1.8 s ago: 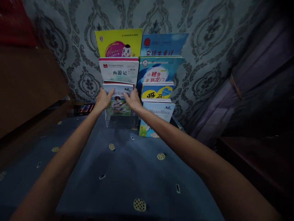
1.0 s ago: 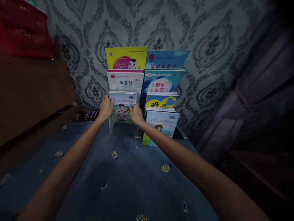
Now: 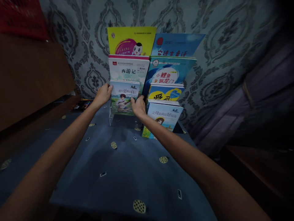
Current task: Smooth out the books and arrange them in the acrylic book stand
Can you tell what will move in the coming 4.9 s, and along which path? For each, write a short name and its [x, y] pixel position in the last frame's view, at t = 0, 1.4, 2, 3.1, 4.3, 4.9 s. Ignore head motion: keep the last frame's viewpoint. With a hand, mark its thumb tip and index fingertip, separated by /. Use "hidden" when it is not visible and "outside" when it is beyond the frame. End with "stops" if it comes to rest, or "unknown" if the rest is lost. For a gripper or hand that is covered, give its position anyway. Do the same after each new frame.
left hand: [114, 86]/[109, 90] [111, 87]/[112, 90] [111, 87]/[111, 88] [111, 87]/[111, 88] [112, 89]/[111, 90] [100, 117]/[99, 114]
right hand: [132, 98]/[136, 97] [130, 106]/[135, 97] [131, 104]/[138, 90] [133, 102]/[133, 91] [133, 107]/[130, 97] [116, 151]/[111, 148]

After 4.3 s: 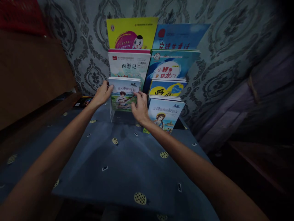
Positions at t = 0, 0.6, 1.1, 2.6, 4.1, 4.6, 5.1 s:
red and black glossy books: [84, 102] [84, 102] [86, 102] [88, 134] [106, 152] [105, 158] [110, 159]
left hand: [112, 85]/[111, 86] [101, 114]/[100, 111] [98, 109]/[95, 104] [109, 144]/[105, 144] [104, 137]/[110, 133] [108, 137]/[113, 134] [106, 136]/[112, 131]
right hand: [134, 103]/[131, 93] [118, 146]/[112, 144] [117, 149]/[112, 145] [118, 146]/[112, 139] [121, 154]/[120, 148] [120, 158]/[116, 149] [110, 143]/[108, 135]

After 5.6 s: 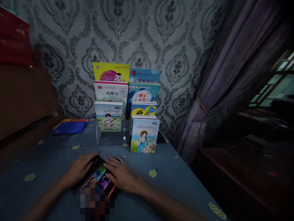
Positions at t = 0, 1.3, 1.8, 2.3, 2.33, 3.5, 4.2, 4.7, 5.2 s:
red and black glossy books: [97, 182] [107, 170] [111, 160] [99, 180] [100, 180] [98, 183] [98, 183] [99, 182] [98, 179]
left hand: [91, 162]/[98, 155] [94, 178]/[94, 183] [98, 155]/[89, 168] [104, 151]/[97, 161] [103, 152]/[97, 162] [93, 160]/[94, 160] [106, 158]/[110, 158] [108, 157]/[111, 157] [104, 155]/[106, 154]
right hand: [105, 176]/[102, 165] [120, 166]/[112, 174] [124, 164]/[119, 162] [118, 169]/[115, 167] [118, 169]/[116, 166] [120, 176]/[113, 171] [121, 185]/[116, 186] outside outside

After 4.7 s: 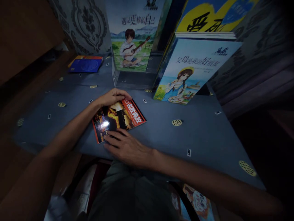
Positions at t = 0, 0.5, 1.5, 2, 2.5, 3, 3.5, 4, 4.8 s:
red and black glossy books: [118, 119] [117, 117] [118, 117] [116, 120] [119, 115] [122, 115] stops
left hand: [127, 99]/[130, 100] [122, 96]/[125, 96] [116, 105]/[119, 102] [120, 107]/[122, 105] [142, 123]/[139, 117] [142, 122]/[138, 120] [140, 122]/[135, 122] stops
right hand: [111, 150]/[104, 147] [101, 155]/[95, 149] [95, 125]/[94, 128] [137, 124]/[128, 122] [150, 110]/[142, 107] [152, 110]/[145, 108] [152, 110]/[146, 108] [153, 110]/[146, 108] [155, 109]/[148, 105]

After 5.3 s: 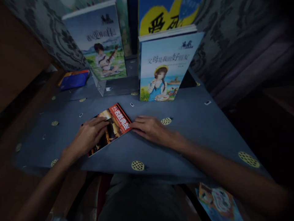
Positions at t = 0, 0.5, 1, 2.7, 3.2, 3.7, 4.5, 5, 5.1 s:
red and black glossy books: [107, 127] [111, 117] [109, 116] [108, 119] [107, 119] [106, 121] [109, 118] stops
left hand: [105, 127]/[110, 124] [96, 128]/[98, 121] [99, 143]/[106, 133] unknown
right hand: [132, 129]/[129, 129] [136, 111]/[134, 113] [136, 112]/[133, 113] [112, 136]/[106, 138] [112, 137]/[106, 138] [113, 133]/[106, 134] [120, 128]/[113, 128] [117, 139]/[112, 140] [117, 141]/[112, 142]

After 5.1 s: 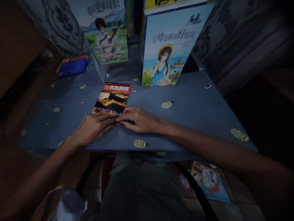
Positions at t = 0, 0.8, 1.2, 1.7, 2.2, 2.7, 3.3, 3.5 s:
red and black glossy books: [113, 102] [113, 105] [113, 107] [112, 109] [110, 104] [98, 76] [100, 74] [92, 37]
left hand: [114, 125]/[116, 122] [109, 101]/[109, 94] [110, 99]/[109, 95] [103, 92]/[104, 91] [99, 88]/[101, 86] [76, 73]/[79, 68] [80, 73]/[83, 70] [67, 36]/[70, 31]
right hand: [121, 123]/[116, 124] [119, 128]/[119, 127] [126, 98]/[127, 89] [125, 100]/[125, 91] [119, 95]/[122, 99] [117, 83]/[121, 88] [116, 76]/[117, 79] [112, 42]/[112, 45]

